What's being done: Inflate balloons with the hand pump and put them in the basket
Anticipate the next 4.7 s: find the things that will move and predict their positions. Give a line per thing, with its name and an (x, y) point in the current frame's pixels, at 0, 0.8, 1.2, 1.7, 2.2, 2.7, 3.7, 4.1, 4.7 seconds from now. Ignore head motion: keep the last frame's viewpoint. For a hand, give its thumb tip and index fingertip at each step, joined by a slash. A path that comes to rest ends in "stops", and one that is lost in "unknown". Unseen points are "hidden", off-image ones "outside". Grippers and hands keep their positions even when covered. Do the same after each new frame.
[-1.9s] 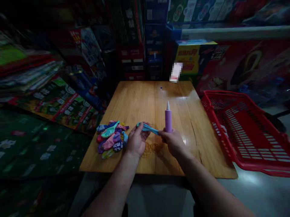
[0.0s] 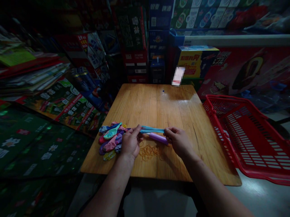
light blue balloon: (150, 130) (152, 129) (150, 126) (147, 131) (136, 125) (136, 124) (140, 125) stops
left hand: (143, 126)/(141, 128) (147, 127)/(148, 129) (150, 130)/(151, 130) (153, 131)/(153, 131) (140, 124)/(137, 126) (141, 123)/(138, 124) (145, 126)/(142, 126) stops
right hand: (165, 128)/(166, 134) (163, 128)/(162, 132) (159, 128)/(159, 130) (154, 133)/(154, 133) (160, 140)/(161, 140) (162, 140)/(161, 136) stops

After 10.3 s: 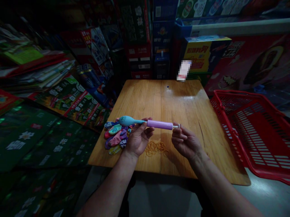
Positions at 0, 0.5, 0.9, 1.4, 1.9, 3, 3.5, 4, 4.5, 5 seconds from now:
light blue balloon: (128, 121) (128, 116) (117, 119) (119, 118) (123, 120) (121, 121) (123, 121) (126, 122) (125, 123) (121, 119)
purple hand pump: (159, 125) (159, 125) (150, 120) (152, 120) (156, 122) (154, 122) (156, 123) (160, 125) (159, 126) (151, 122)
left hand: (146, 123)/(145, 119) (145, 124)/(147, 120) (136, 119)/(137, 116) (139, 119)/(139, 117) (140, 120)/(142, 117) (139, 119)/(140, 117) (142, 121)/(142, 117) (146, 122)/(146, 120) (145, 123)/(146, 120) (138, 119)/(139, 116)
right hand: (180, 126)/(178, 124) (177, 128)/(175, 126) (185, 124)/(184, 121) (187, 124)/(187, 122) (186, 124)/(185, 121) (184, 125)/(183, 123) (182, 126)/(181, 124) (178, 128)/(177, 125) (175, 129)/(174, 127) (182, 126)/(181, 122)

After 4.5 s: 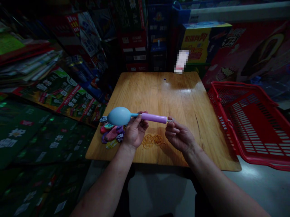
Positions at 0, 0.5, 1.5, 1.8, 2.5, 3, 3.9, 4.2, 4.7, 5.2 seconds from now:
light blue balloon: (120, 116) (115, 112) (117, 113) (119, 114) (117, 115) (122, 106) (120, 118) (109, 120) (109, 113) (119, 115)
purple hand pump: (155, 118) (147, 115) (151, 115) (153, 117) (153, 117) (155, 111) (157, 125) (149, 122) (145, 119) (156, 123)
left hand: (140, 116)/(141, 113) (133, 112)/(134, 109) (136, 112)/(138, 110) (137, 114)/(139, 111) (140, 115)/(141, 113) (141, 107)/(143, 105) (143, 121)/(145, 119) (134, 118)/(136, 116) (132, 115)/(134, 113) (141, 117)/(143, 116)
right hand: (171, 121)/(171, 119) (178, 118)/(177, 114) (176, 117)/(175, 115) (174, 119)/(173, 118) (169, 121)/(168, 119) (173, 114)/(172, 112) (174, 129)/(174, 125) (182, 128)/(183, 125) (182, 126)/(183, 123) (175, 127)/(175, 124)

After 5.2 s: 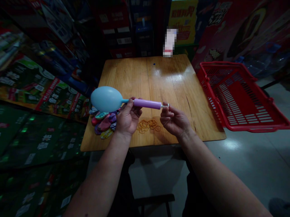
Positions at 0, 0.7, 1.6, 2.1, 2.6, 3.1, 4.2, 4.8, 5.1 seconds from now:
light blue balloon: (107, 99) (99, 99) (109, 103) (98, 101) (108, 99) (109, 100) (100, 102) (111, 105) (100, 102)
purple hand pump: (148, 104) (143, 102) (148, 106) (141, 101) (147, 104) (148, 106) (141, 102) (148, 107) (142, 103)
left hand: (131, 100)/(134, 99) (127, 100)/(129, 98) (132, 102)/(134, 100) (125, 99)/(127, 97) (131, 100)/(133, 99) (134, 102)/(136, 101) (126, 99)/(128, 99) (133, 103)/(136, 102) (126, 100)/(129, 99)
right hand: (167, 106)/(167, 103) (173, 104)/(173, 101) (169, 107)/(167, 104) (176, 104)/(178, 101) (171, 105)/(171, 103) (165, 108)/(164, 106) (176, 104)/(176, 101) (166, 109)/(164, 107) (173, 104)/(172, 102)

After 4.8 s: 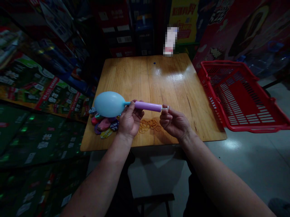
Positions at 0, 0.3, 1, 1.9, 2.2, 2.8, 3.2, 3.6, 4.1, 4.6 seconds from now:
light blue balloon: (110, 104) (99, 101) (99, 102) (104, 103) (106, 103) (105, 103) (98, 102) (106, 103) stops
purple hand pump: (149, 106) (142, 102) (143, 103) (145, 105) (147, 106) (148, 106) (142, 105) (146, 106) stops
left hand: (133, 103)/(136, 101) (126, 99)/(129, 98) (127, 99)/(130, 99) (130, 101)/(132, 100) (132, 102)/(135, 101) (132, 102)/(135, 101) (126, 100)/(129, 99) (132, 102)/(134, 101) stops
right hand: (166, 108)/(165, 106) (173, 104)/(173, 101) (174, 105)/(175, 101) (169, 107)/(168, 105) (167, 107)/(165, 105) (167, 108)/(165, 106) (170, 106)/(170, 104) (166, 109)/(164, 106) stops

